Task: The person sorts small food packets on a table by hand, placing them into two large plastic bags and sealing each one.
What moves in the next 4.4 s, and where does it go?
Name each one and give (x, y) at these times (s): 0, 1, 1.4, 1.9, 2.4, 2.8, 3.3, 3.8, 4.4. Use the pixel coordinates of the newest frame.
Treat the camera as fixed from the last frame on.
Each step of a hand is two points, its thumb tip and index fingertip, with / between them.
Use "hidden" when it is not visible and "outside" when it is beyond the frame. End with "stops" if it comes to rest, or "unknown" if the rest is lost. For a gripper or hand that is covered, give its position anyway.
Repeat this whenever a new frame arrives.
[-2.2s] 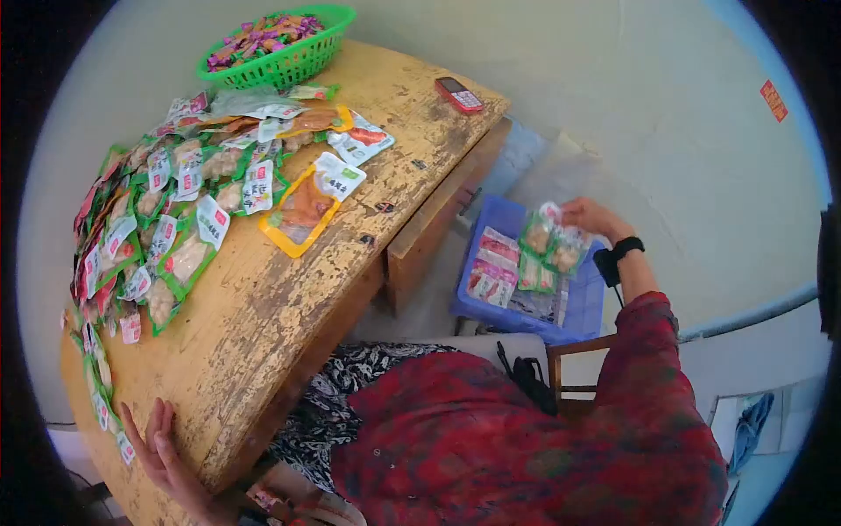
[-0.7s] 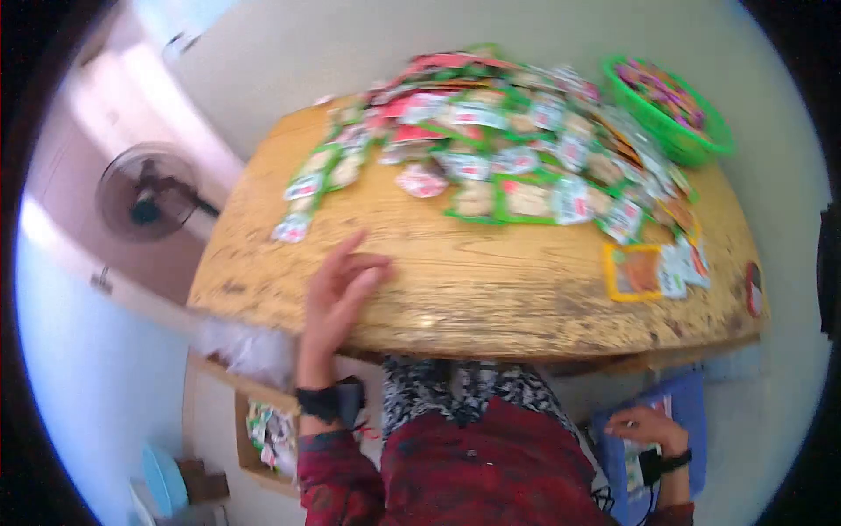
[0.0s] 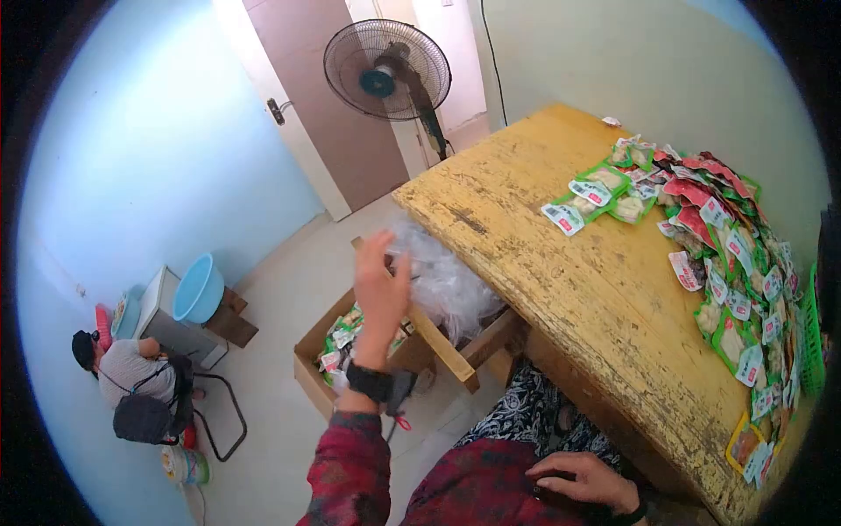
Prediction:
clear zip bag: hidden (573, 257) (661, 293) (649, 311) (645, 322) (656, 312) (652, 310) stops
green snack packet with white label: (736, 348) (736, 348) (736, 348) (736, 348) (736, 348) (736, 348) (736, 348) (737, 351) (751, 362)
left hand: (405, 255)/(391, 236) (523, 179)/(538, 180) (604, 241)/(630, 232) (585, 252)/(581, 244) (688, 350)/(686, 337) (689, 377)/(676, 353) (681, 355)/(674, 353) stops
right hand: (541, 485)/(530, 474) (644, 415)/(649, 379) (713, 334)/(706, 304) (702, 322)/(708, 318) (690, 336)/(699, 327) (706, 336)/(711, 316) (723, 337)/(726, 325) (742, 381)/(766, 341) (774, 368)/(770, 370)

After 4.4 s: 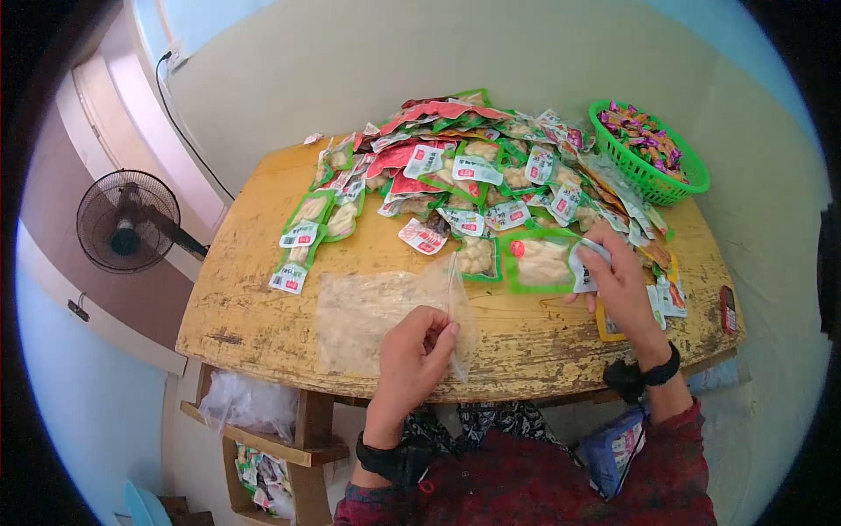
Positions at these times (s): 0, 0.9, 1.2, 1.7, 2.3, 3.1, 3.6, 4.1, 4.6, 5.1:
clear zip bag: (388, 318) (379, 322) (376, 320) (367, 318) (369, 317) (363, 322) (353, 324) (353, 321) (351, 333) (362, 328)
green snack packet with white label: (549, 263) (441, 303) (426, 316) (380, 322) (382, 322) (374, 322) (367, 325) (371, 315) (357, 314) (359, 314)
green snack packet with white label: (477, 162) (477, 162) (477, 162) (477, 162) (482, 158) (498, 310) (424, 337) (391, 338) (355, 354) (361, 352)
green snack packet with white label: (443, 172) (443, 172) (443, 172) (443, 172) (443, 172) (443, 172) (443, 172) (443, 172) (443, 172) (443, 191)
left hand: (453, 328)/(446, 330) (461, 336)/(454, 332) (458, 336)/(453, 334) (446, 333)/(438, 331) (443, 335)/(435, 334) (428, 327)/(424, 326) (436, 348)/(431, 343) (436, 351)/(429, 346) (428, 331)/(423, 326) (440, 337)/(434, 334)
right hand: (582, 251)/(580, 254) (474, 311)/(468, 283) (483, 329)/(476, 301) (468, 260)/(456, 250) (494, 174)/(481, 161) (539, 323)/(523, 316) (459, 351)/(431, 335) (453, 339)/(432, 312) (474, 288)/(448, 286) (454, 203)/(440, 170)

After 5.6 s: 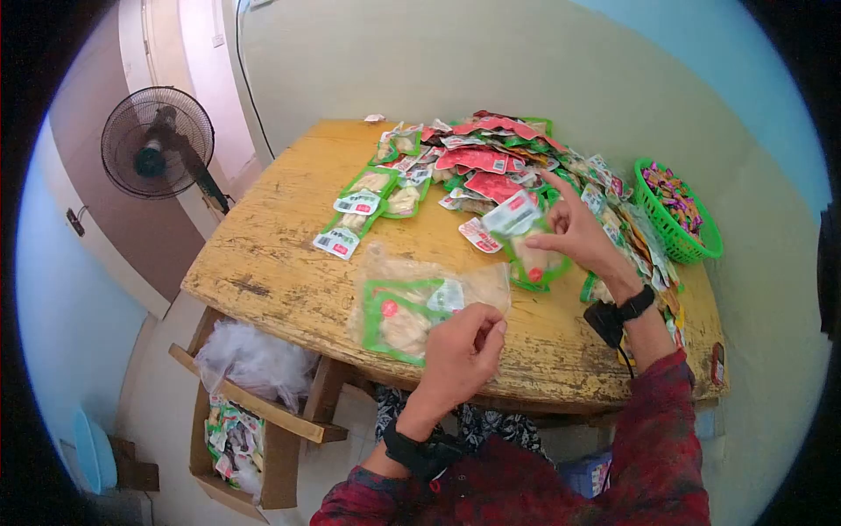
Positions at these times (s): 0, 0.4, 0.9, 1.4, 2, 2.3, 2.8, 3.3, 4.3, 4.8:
green snack packet with white label: (407, 329) (416, 331) (413, 333) (409, 333) (413, 331) (417, 332) (409, 336) (410, 338) (424, 315) (442, 313)
green snack packet with white label: (527, 241) (506, 245) (452, 262) (454, 274) (563, 260) (546, 298) (462, 295) (433, 306) (432, 279) (440, 271)
left hand: (499, 325)/(495, 321) (503, 326)/(497, 323) (502, 326)/(496, 323) (503, 328)/(495, 325) (494, 316)/(489, 314) (493, 313)/(489, 309) (515, 313)/(515, 308) (510, 330)/(505, 320) (452, 350)/(443, 307) (457, 346)/(449, 299)
right hand: (531, 243)/(539, 189) (539, 246)/(542, 232) (452, 254)/(447, 216) (451, 269)/(436, 236) (595, 261)/(591, 219) (582, 302)/(586, 262) (505, 317)/(502, 290) (487, 323)/(480, 296) (538, 345)/(531, 329) (593, 358)/(591, 345)

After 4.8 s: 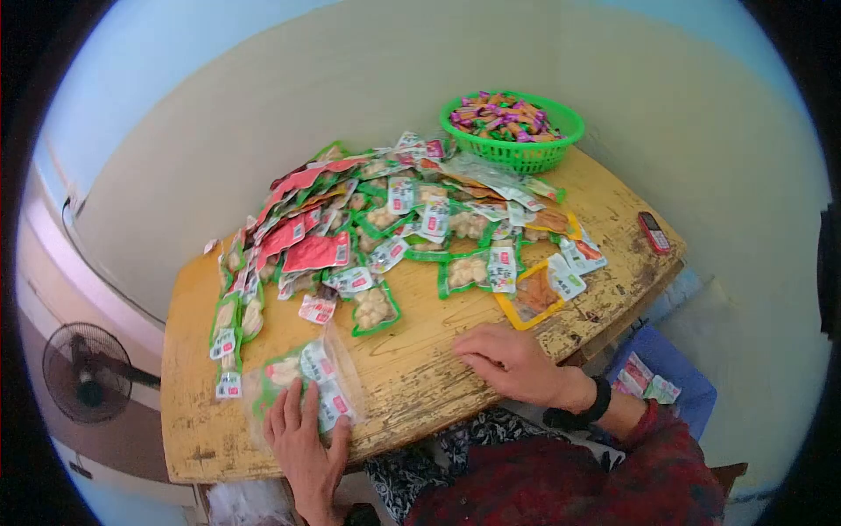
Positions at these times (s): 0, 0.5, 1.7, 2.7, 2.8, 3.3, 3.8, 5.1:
green snack packet with white label: (309, 408) (319, 405) (312, 410) (297, 422) (297, 422) (297, 422) (297, 422) hidden
green snack packet with white label: (541, 189) (541, 189) (536, 186) (368, 370) (365, 385) (423, 429) (430, 361) (316, 412)
left hand: (342, 423)/(310, 390) (329, 418)/(296, 389) (336, 421)/(306, 399) (397, 414)/(363, 395) (399, 414)/(370, 396) (427, 455)/(412, 438) (373, 406)/(346, 396) (371, 419)/(359, 410)
right hand: (469, 361)/(459, 350) (482, 369)/(473, 352) (548, 198)/(543, 184) (414, 374)/(395, 370) (410, 397)/(394, 387) (445, 414)/(426, 392) (476, 341)/(470, 333) (360, 401)/(340, 395)

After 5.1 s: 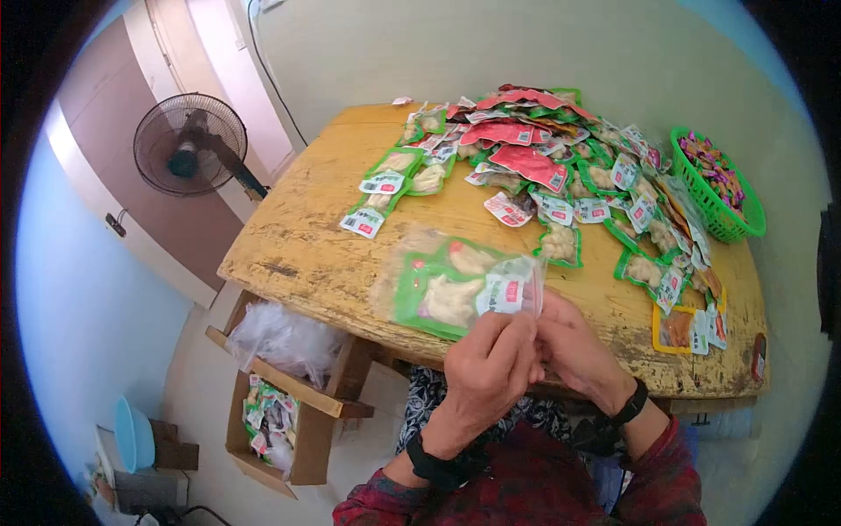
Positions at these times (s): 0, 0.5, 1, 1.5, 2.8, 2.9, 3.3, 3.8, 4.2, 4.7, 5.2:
clear zip bag: (460, 285) (454, 286) (479, 296) (483, 296) (483, 296) (483, 296) (484, 292) (518, 313) (525, 320) (521, 311) (514, 305)
green snack packet with white label: (476, 259) (478, 261) (497, 274) (499, 274) (499, 274) (499, 274) (501, 273) hidden hidden hidden hidden
green snack packet with white label: (470, 297) (448, 304) (470, 310) (472, 307) (472, 307) (472, 307) (470, 303) (481, 338) (505, 344) (527, 348) (525, 340)
green snack packet with white label: (369, 213) (369, 213) (377, 205) (377, 204) (645, 307) (626, 326) (586, 355) (540, 312) (545, 315) (527, 290) (520, 282)
left hand: (530, 336)/(531, 320) (523, 334)/(525, 320) (383, 219)/(367, 204) (378, 225)/(363, 212) (572, 369)/(574, 332) (556, 355)/(546, 316) (532, 343)/(534, 328) (574, 372)/(590, 353) (492, 331)/(475, 282) (491, 343)/(520, 295) (496, 342)/(506, 292)
right hand: (523, 314)/(503, 297) (505, 313)/(498, 279) (551, 336)/(550, 329) (567, 334)/(567, 325) (647, 340)/(654, 316) (639, 353)/(643, 332) (619, 363)/(603, 346) (562, 318)/(553, 295) (573, 340)/(572, 298) (577, 304)/(564, 280) (591, 347)/(630, 290)

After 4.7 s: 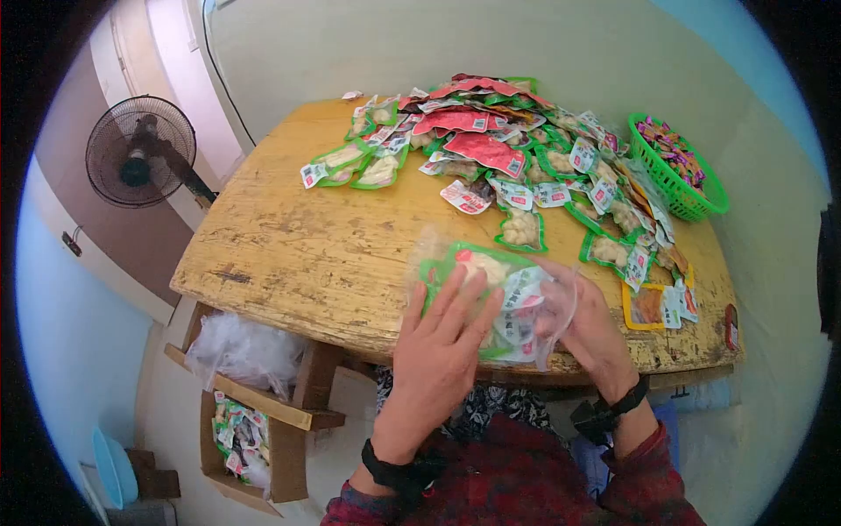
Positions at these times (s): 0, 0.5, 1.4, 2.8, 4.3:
clear zip bag: (489, 300) (480, 295) (461, 243) (435, 263) (452, 207)
left hand: (462, 336)/(489, 282) (466, 334)/(473, 281) (435, 308)/(349, 234) (456, 294)/(433, 255) (440, 256)/(421, 214)
right hand: (548, 287)/(531, 265) (566, 330)/(600, 270) (511, 219)/(470, 144) (498, 291)/(483, 233) (598, 183)/(569, 173)

